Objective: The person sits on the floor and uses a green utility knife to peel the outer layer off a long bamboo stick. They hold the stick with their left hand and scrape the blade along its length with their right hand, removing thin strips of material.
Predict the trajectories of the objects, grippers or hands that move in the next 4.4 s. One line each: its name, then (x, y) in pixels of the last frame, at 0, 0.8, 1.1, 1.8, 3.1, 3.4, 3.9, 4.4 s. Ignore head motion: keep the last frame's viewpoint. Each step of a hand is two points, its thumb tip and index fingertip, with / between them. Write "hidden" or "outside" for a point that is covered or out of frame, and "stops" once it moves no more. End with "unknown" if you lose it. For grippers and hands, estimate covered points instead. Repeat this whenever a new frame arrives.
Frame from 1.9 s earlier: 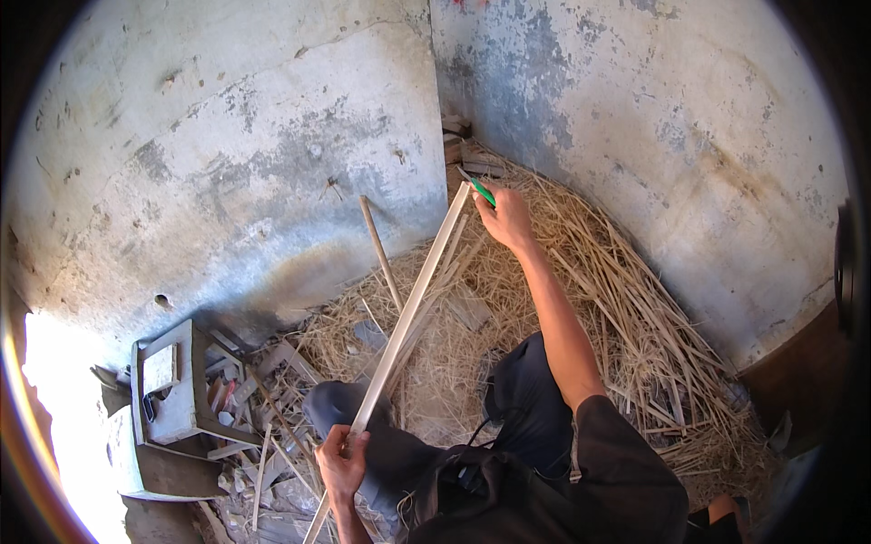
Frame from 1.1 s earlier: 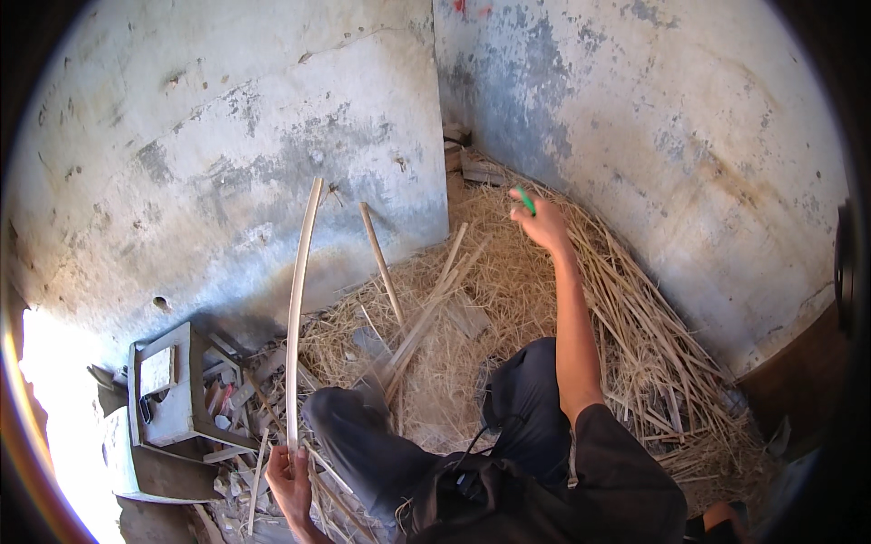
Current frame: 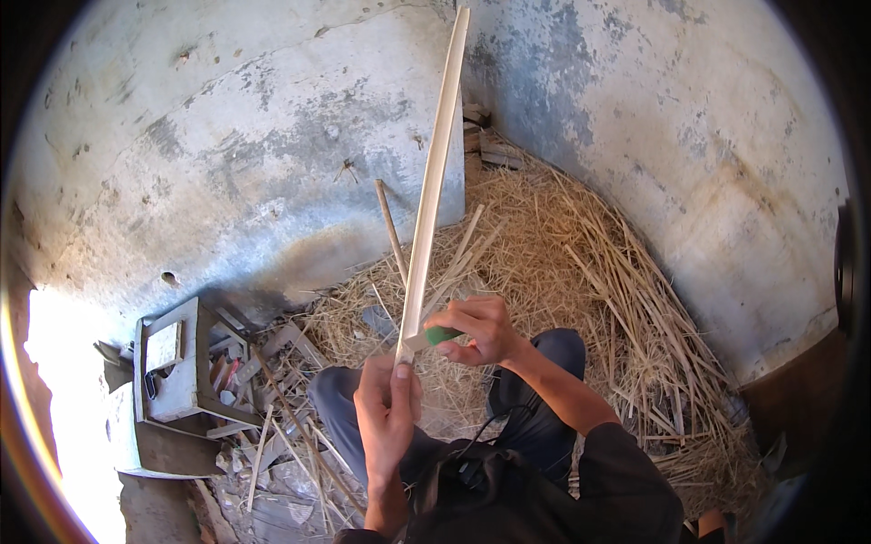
long split bamboo stick: (427, 218) (420, 228) (426, 236) (443, 265) (433, 254) (456, 276) (440, 322) (446, 314)
green utility knife: (438, 336) (432, 339) (451, 303) (492, 272) (455, 313) (497, 253) (510, 210) (505, 249)
left hand: (399, 366)/(408, 368) (394, 372)/(401, 385) (398, 382)/(401, 398) (398, 408)/(400, 420) (400, 394)/(404, 406) (409, 416)/(409, 427) (388, 447)/(390, 455) (411, 424)/(410, 431)
right hand: (433, 349)/(432, 324) (426, 352)/(432, 327) (444, 309)/(448, 293) (482, 276)/(478, 267) (437, 332)/(440, 315) (481, 264)/(482, 252) (508, 215)/(499, 215) (472, 257)/(465, 255)

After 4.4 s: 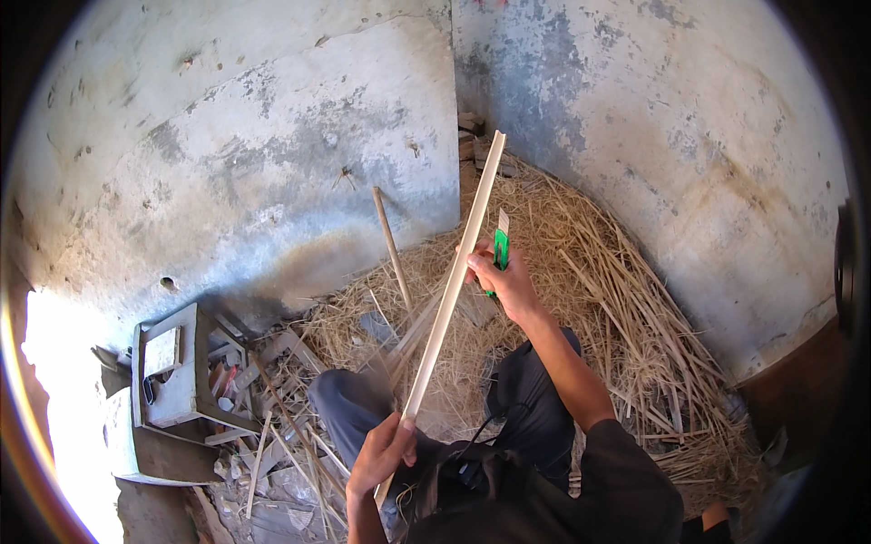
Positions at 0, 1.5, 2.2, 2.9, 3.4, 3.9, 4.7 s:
long split bamboo stick: (445, 313) (444, 259) (435, 274) (431, 320) (427, 346) (394, 332) (443, 295)
green utility knife: (501, 249) (457, 306) (449, 314) (471, 279) (484, 250) (512, 260) (490, 268)
left hand: (412, 422)/(411, 430) (428, 349)/(428, 342) (417, 365)/(421, 367) (412, 403)/(417, 408) (409, 439)/(417, 442) (387, 412)/(394, 414) (421, 378)/(424, 397)
right hand: (470, 257)/(463, 256) (447, 315)/(450, 294) (443, 322)/(445, 304) (458, 293)/(457, 276) (482, 248)/(484, 233) (506, 268)/(519, 261) (467, 286)/(450, 276)

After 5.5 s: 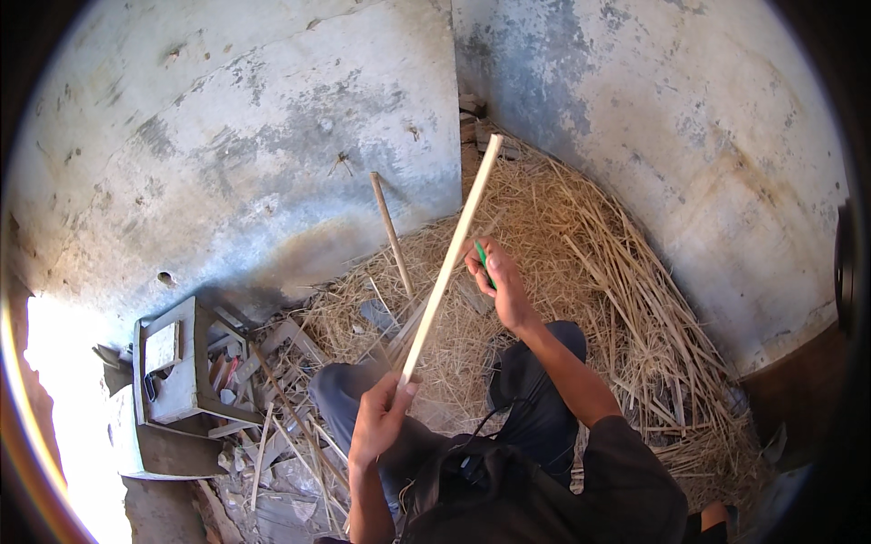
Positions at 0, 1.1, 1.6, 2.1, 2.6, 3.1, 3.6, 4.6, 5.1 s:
long split bamboo stick: (441, 283) (427, 235) (423, 243) (438, 275) (434, 309) (423, 242) (422, 245) (424, 277) (439, 326)
green utility knife: (483, 260) (437, 317) (440, 309) (478, 260) (505, 238) (436, 327) (436, 327) (452, 306) (496, 241)
left hand: (415, 385)/(418, 380) (408, 347)/(418, 348) (405, 353)/(415, 357) (412, 384)/(422, 392) (406, 410)/(405, 412) (411, 363)/(402, 358) (414, 363)/(403, 358) (411, 392)/(404, 398) (417, 433)/(411, 441)
right hand: (483, 256)/(460, 259) (430, 327)/(435, 306) (434, 317)/(438, 300) (472, 263)/(474, 247) (497, 241)/(493, 235) (431, 338)/(434, 318) (430, 336)/(434, 318) (450, 310)/(453, 292) (490, 246)/(489, 233)

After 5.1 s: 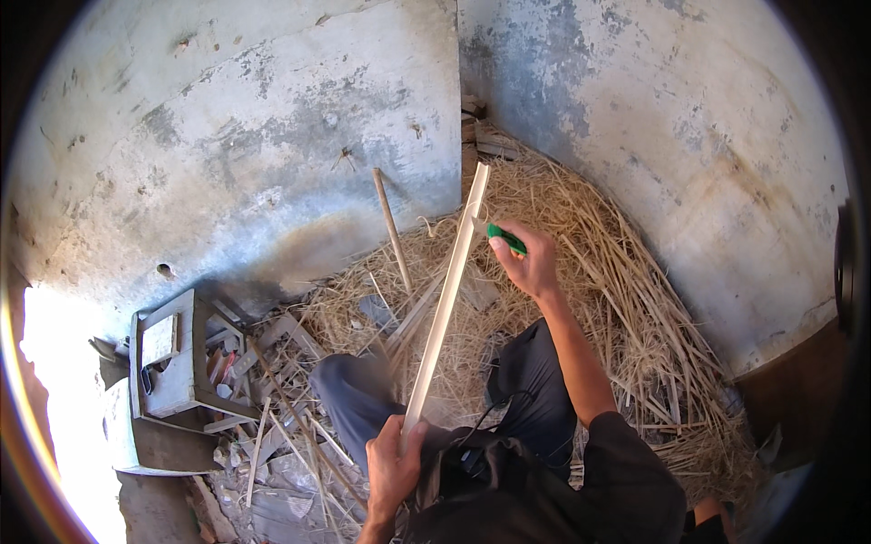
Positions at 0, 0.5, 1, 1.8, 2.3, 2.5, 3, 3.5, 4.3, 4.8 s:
long split bamboo stick: (442, 316) (430, 339) (435, 341) (440, 343) (414, 332) (424, 295) (450, 242) (456, 244) (468, 285) (453, 319)
green utility knife: (499, 234) (498, 221) (524, 214) (528, 211) (536, 201) (499, 264) (454, 344) (456, 345) (519, 254) (538, 204)
left hand: (420, 423)/(414, 431) (409, 444)/(408, 452) (402, 439)/(395, 442) (408, 439)/(400, 444) (394, 429)/(389, 437) (402, 398)/(398, 406) (424, 370)/(422, 384) (429, 371)/(422, 383) (427, 400)/(424, 418) (411, 427)/(406, 446)
right hand: (494, 238)/(493, 227) (489, 226)/(489, 216) (519, 216)/(516, 217) (518, 216)/(517, 206) (533, 204)/(528, 208) (492, 270)/(486, 262) (446, 352)/(452, 334) (450, 351)/(456, 332) (508, 257)/(511, 244) (531, 203)/(529, 200)

